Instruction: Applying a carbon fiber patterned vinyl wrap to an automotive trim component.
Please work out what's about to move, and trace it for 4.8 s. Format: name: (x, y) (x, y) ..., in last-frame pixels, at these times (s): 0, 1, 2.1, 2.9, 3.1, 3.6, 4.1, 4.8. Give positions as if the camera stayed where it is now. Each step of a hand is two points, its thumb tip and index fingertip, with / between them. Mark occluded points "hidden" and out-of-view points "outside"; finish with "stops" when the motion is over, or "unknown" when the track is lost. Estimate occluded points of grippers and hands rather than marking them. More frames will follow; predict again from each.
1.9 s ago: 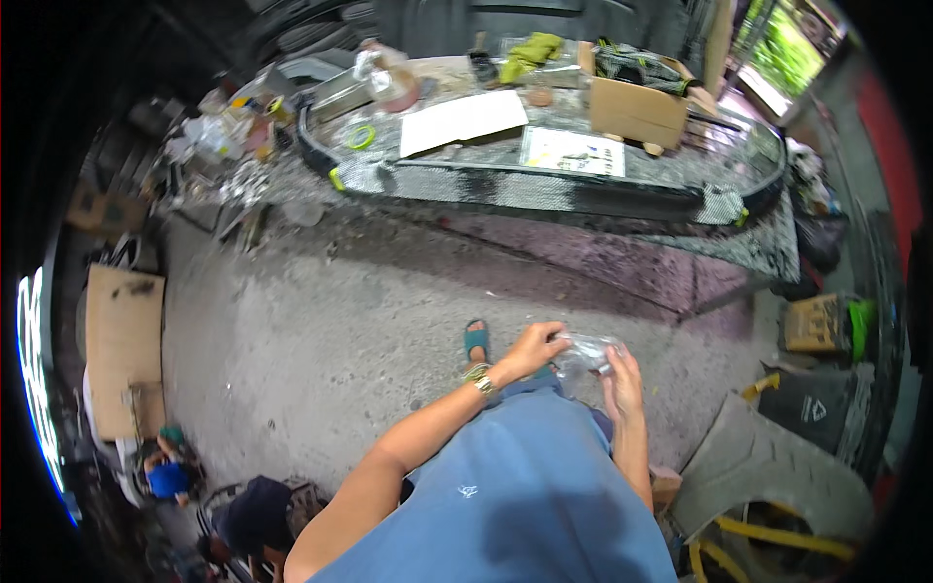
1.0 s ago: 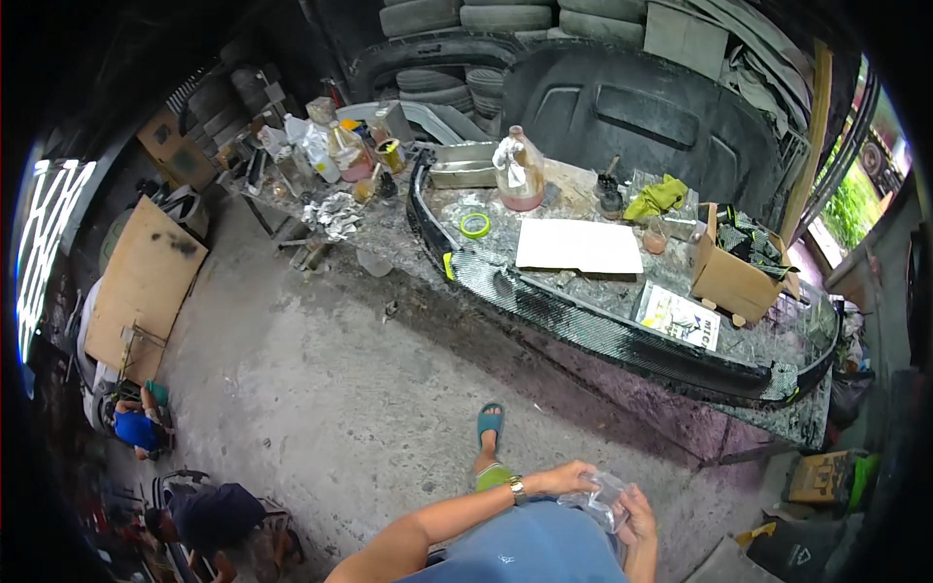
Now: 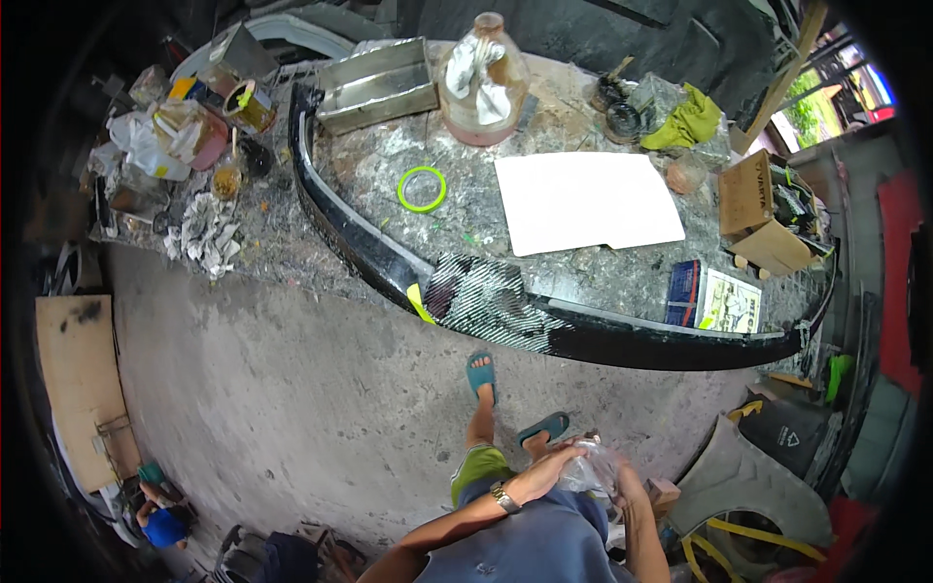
clear plastic snack bag: (589, 469) (688, 496) (710, 513) (735, 515) (735, 514) (741, 497) (787, 560) hidden
left hand: (576, 445)/(582, 440) (706, 486)/(722, 467) (713, 508)/(731, 496) (726, 494)/(738, 486) (724, 494)/(735, 485) (729, 487)/(741, 478) (785, 556)/(801, 546) unknown
right hand: (609, 445)/(595, 447) (692, 485)/(674, 467) (721, 497)/(718, 482) (753, 515)/(761, 510) (761, 507)/(766, 504) (740, 514)/(748, 511) (750, 475)/(749, 475) (729, 412)/(726, 410)

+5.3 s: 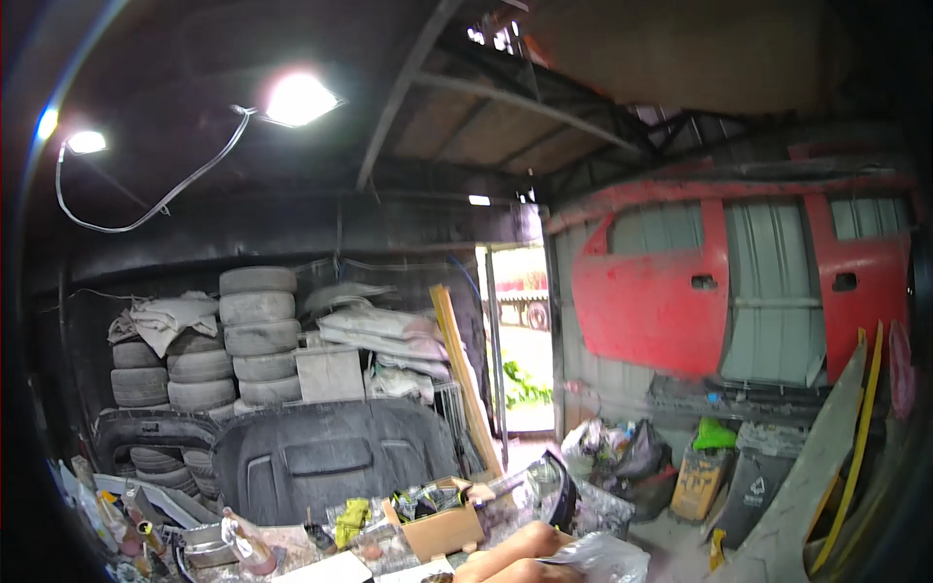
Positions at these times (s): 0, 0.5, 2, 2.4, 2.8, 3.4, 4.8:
clear plastic snack bag: (598, 560) outside outside outside outside outside hidden
left hand: outside/(577, 578) outside outside outside outside outside outside

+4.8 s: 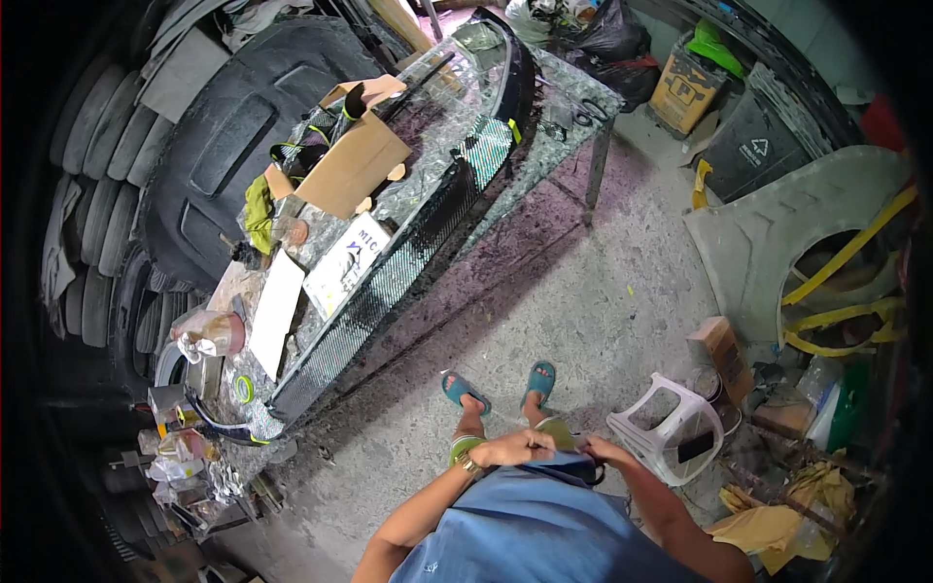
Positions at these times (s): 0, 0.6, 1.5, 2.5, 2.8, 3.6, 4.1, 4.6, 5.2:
left hand: (551, 456)/(549, 457) (517, 442)/(516, 435) (414, 446)/(418, 445) (397, 439)/(401, 439) (391, 424)/(395, 424) (419, 339)/(430, 338) (443, 301)/(433, 267) (426, 268)/(381, 236) (408, 305)/(403, 312)
right hand: (579, 445)/(578, 447) (549, 439)/(547, 431) (546, 440)/(545, 431) (544, 424)/(539, 415) (531, 393)/(535, 388) (463, 325)/(461, 322) (531, 320)/(528, 317) (546, 310)/(542, 306) (568, 308)/(564, 304)

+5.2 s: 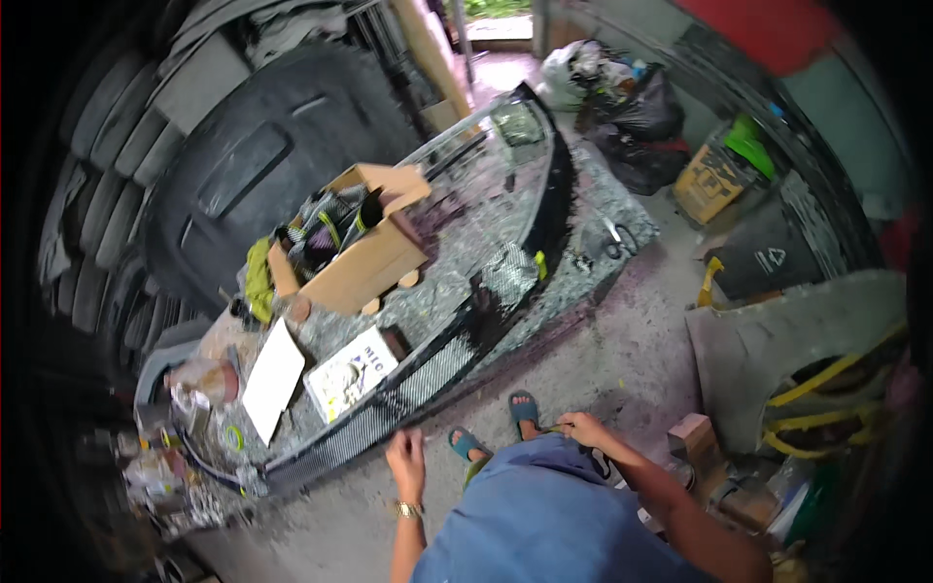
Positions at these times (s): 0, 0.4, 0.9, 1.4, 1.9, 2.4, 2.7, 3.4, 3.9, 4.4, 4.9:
left hand: (416, 417)/(409, 421) (440, 504)/(444, 515) (433, 467)/(437, 471) (454, 518)/(455, 522) (441, 466)/(446, 469) (435, 462)/(440, 466) (440, 456)/(445, 460) (522, 345)/(526, 342) (516, 344)/(518, 341) (514, 338)/(523, 336) (473, 372)/(478, 366)
right hand: (565, 426)/(562, 419) (592, 428)/(589, 429) (577, 416)/(579, 409) (554, 348)/(548, 310) (531, 346)/(529, 304) (523, 361)/(521, 319) (539, 356)/(544, 315) (533, 317)/(533, 321) (523, 329)/(526, 328) (531, 321)/(533, 324) (524, 324)/(522, 326)

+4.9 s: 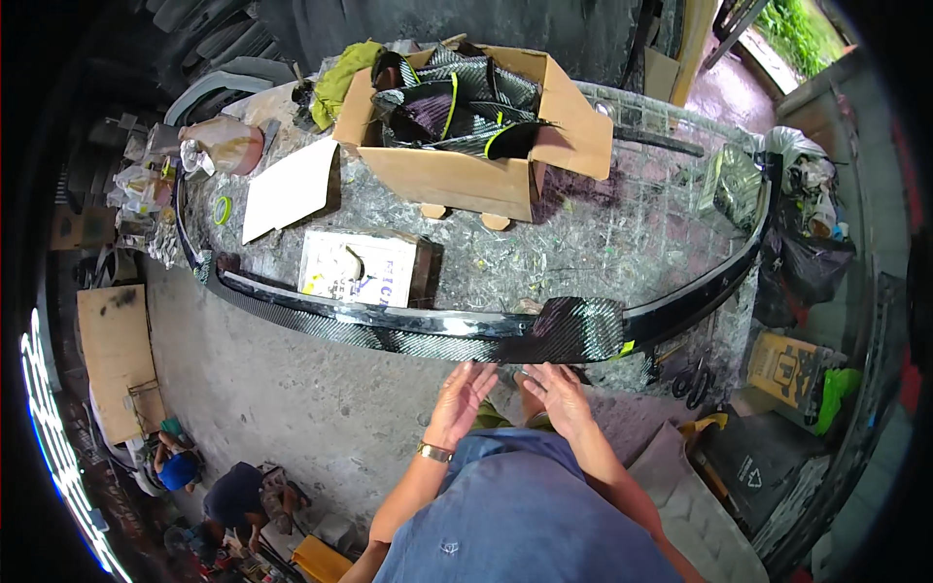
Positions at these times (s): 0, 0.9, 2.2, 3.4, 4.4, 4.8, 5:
left hand: (466, 361)/(475, 359) (448, 351)/(463, 354) (472, 351)/(487, 327) (512, 318)/(550, 341) (516, 318)/(551, 342) (516, 323)/(552, 353) (516, 323)/(552, 355)
right hand: (548, 364)/(545, 362) (533, 364)/(534, 364) (515, 380)/(530, 359) (547, 353)/(558, 343) (555, 347)/(559, 343) (555, 342)/(561, 333) (554, 339)/(561, 329)

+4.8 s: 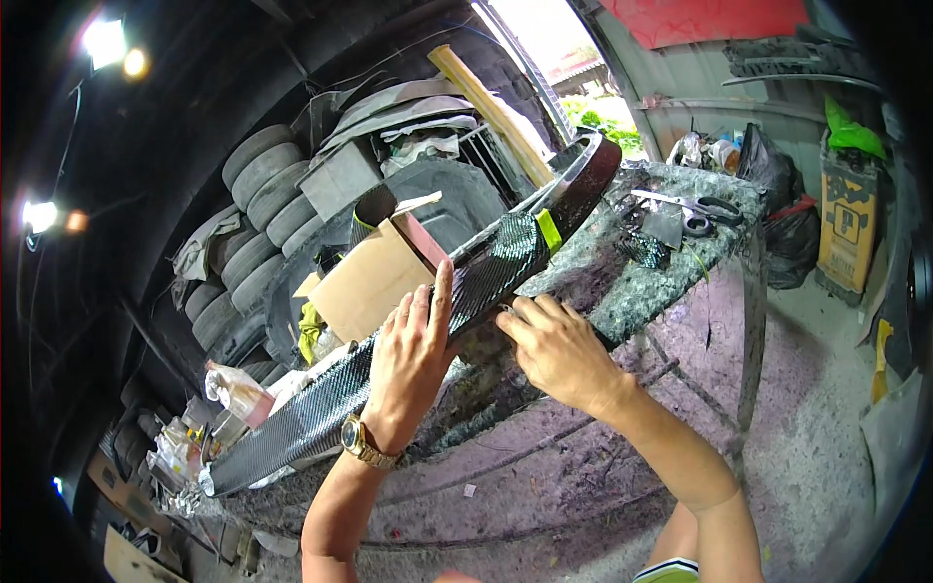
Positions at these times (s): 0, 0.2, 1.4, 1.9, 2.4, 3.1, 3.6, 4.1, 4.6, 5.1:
left hand: (452, 340)/(439, 258) (450, 336)/(438, 256) (459, 348)/(452, 270) (458, 351)/(457, 278) (438, 407)/(391, 334) (374, 418)/(349, 370) (265, 459)/(239, 421) (275, 484)/(252, 445) (281, 474)/(257, 441) (275, 480)/(248, 449)
right hand: (518, 339)/(502, 311) (516, 339)/(502, 311) (505, 351)/(499, 325) (552, 384)/(549, 350) (584, 482)/(578, 451) (546, 562)/(513, 546) (524, 553)/(493, 538) (338, 575)/(320, 560) (332, 578)/(318, 558) (378, 571)/(375, 560)

